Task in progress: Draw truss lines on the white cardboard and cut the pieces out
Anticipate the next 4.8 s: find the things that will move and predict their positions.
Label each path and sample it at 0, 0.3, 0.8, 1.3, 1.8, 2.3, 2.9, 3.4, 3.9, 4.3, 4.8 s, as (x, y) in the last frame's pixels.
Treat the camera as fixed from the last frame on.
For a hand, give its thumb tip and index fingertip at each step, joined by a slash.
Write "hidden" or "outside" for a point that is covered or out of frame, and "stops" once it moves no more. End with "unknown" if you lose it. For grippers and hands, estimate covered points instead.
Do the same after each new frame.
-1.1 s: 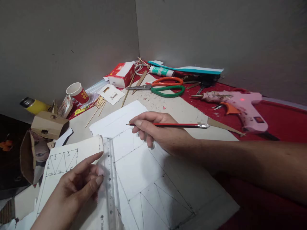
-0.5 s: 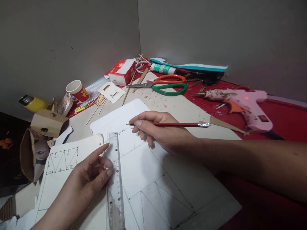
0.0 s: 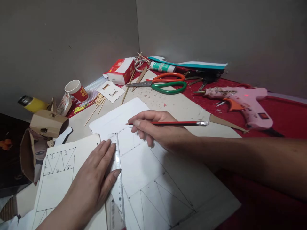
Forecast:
red and black pencil: (167, 123) (168, 123) (167, 123) (170, 121) (169, 121) (169, 121) (170, 121) (165, 125) (164, 125) (163, 126) (155, 125)
left hand: (115, 170)/(115, 146) (118, 169)/(118, 146) (120, 169)/(121, 146) (120, 169)/(121, 146) (120, 168)/(122, 146) (120, 169)/(120, 144) stops
right hand: (132, 122)/(129, 125) (131, 122)/(128, 125) (131, 122)/(128, 125) (133, 117)/(130, 121) (133, 123)/(129, 120) (133, 124)/(129, 121) (135, 124)/(129, 121) (130, 128)/(126, 123) (131, 129)/(130, 126) (131, 131)/(129, 131) (129, 133)/(130, 136)

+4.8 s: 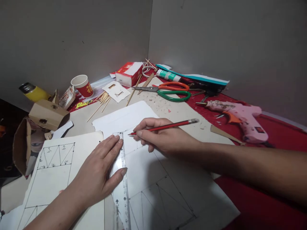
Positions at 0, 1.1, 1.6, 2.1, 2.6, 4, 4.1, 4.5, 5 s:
red and black pencil: (164, 127) (153, 131) (152, 131) (152, 132) (153, 133) (154, 138) (155, 138) (155, 140) (155, 141)
right hand: (136, 132)/(136, 136) (130, 133)/(129, 137) (129, 133)/(128, 137) (130, 134)/(128, 138) (130, 137)/(129, 141) (135, 148)/(133, 152) (136, 148)/(133, 153) (134, 150)/(133, 156) (134, 151)/(133, 158)

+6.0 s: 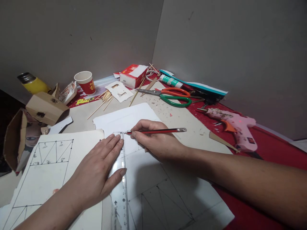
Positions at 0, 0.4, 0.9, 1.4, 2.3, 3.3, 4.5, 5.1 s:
red and black pencil: (156, 132) (156, 132) (156, 132) (155, 132) (165, 134) (164, 139) (151, 159) (158, 129)
clear plastic ruler: (119, 181) (120, 182) (120, 181) (119, 181) (127, 198) (127, 172) (124, 156) (136, 120)
left hand: (122, 171)/(125, 142) (122, 170)/(125, 142) (122, 170)/(125, 142) (123, 171)/(125, 142) (132, 222)/(138, 178) (116, 205)/(130, 165) (108, 144)/(101, 146) (121, 208)/(131, 194)
right hand: (132, 133)/(132, 137) (133, 135)/(133, 139) (132, 134)/(133, 139) (132, 133)/(131, 138) (137, 122)/(131, 125) (131, 128)/(130, 128) (125, 167)/(124, 133) (139, 128)/(129, 115)

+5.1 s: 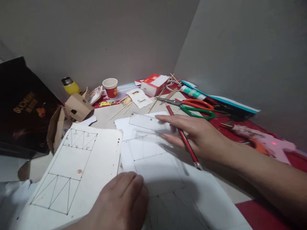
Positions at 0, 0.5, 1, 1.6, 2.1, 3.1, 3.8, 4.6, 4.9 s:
red and black pencil: (183, 137) (180, 142) (180, 173) (188, 144) (181, 144) (187, 132) (188, 132) (182, 135) (190, 133)
clear plastic ruler: (161, 126) (158, 133) (157, 159) (143, 192) (147, 200) (149, 185) (147, 185) (142, 183) (143, 182)
left hand: (143, 201)/(151, 191) (138, 187)/(129, 159) (128, 140)/(120, 136) (125, 154)/(124, 158) (146, 198)/(146, 174) (144, 190)/(138, 156) (141, 190)/(138, 157) (144, 196)/(134, 156) (142, 194)/(136, 157)
right hand: (164, 133)/(155, 120) (162, 140)/(156, 129) (158, 167)/(155, 158) (158, 138)/(147, 141) (157, 157)/(155, 154) (159, 137)/(162, 140) (160, 137)/(163, 139) (154, 134)/(155, 143) (155, 135)/(156, 142)

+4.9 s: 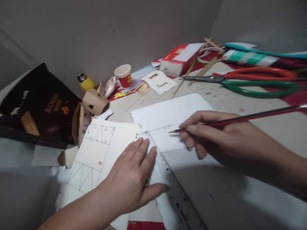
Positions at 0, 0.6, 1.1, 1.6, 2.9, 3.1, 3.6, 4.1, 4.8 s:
red and black pencil: (240, 119) (238, 117) (239, 117) (234, 118) (243, 122) (226, 124) (213, 129) (212, 129) (218, 127)
clear plastic ruler: (166, 178) (164, 180) (172, 179) (172, 179) (173, 181) (166, 177) (164, 175) (165, 174) (167, 178)
left hand: (165, 190)/(155, 150) (155, 181)/(155, 150) (156, 182)/(158, 149) (158, 182)/(160, 149) (167, 196)/(158, 150) (169, 199)/(156, 150) stops
right hand: (179, 124)/(181, 132) (187, 129)/(188, 128) (186, 129)/(189, 128) (187, 131)/(189, 129) (181, 133)/(183, 136) (176, 130)/(179, 138) (175, 129)/(178, 137) stops

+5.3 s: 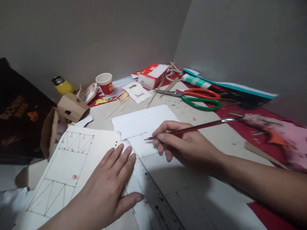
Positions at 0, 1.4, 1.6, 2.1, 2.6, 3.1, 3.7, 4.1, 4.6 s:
red and black pencil: (190, 129) (194, 126) (193, 127) (192, 128) (195, 128) (197, 128) (194, 128) stops
clear plastic ruler: (146, 185) (144, 191) (143, 190) (142, 185) (133, 182) (133, 183) (142, 184) (147, 189) (147, 184)
left hand: (139, 194)/(138, 156) (138, 203)/(142, 169) (138, 208)/(143, 170) (135, 189)/(142, 161) (126, 175)/(138, 163) (125, 187)/(132, 152) (139, 192)/(136, 154) (144, 203)/(140, 162) (137, 188)/(135, 154)
right hand: (152, 136)/(156, 139) (160, 130)/(156, 129) (159, 132)/(154, 130) stops

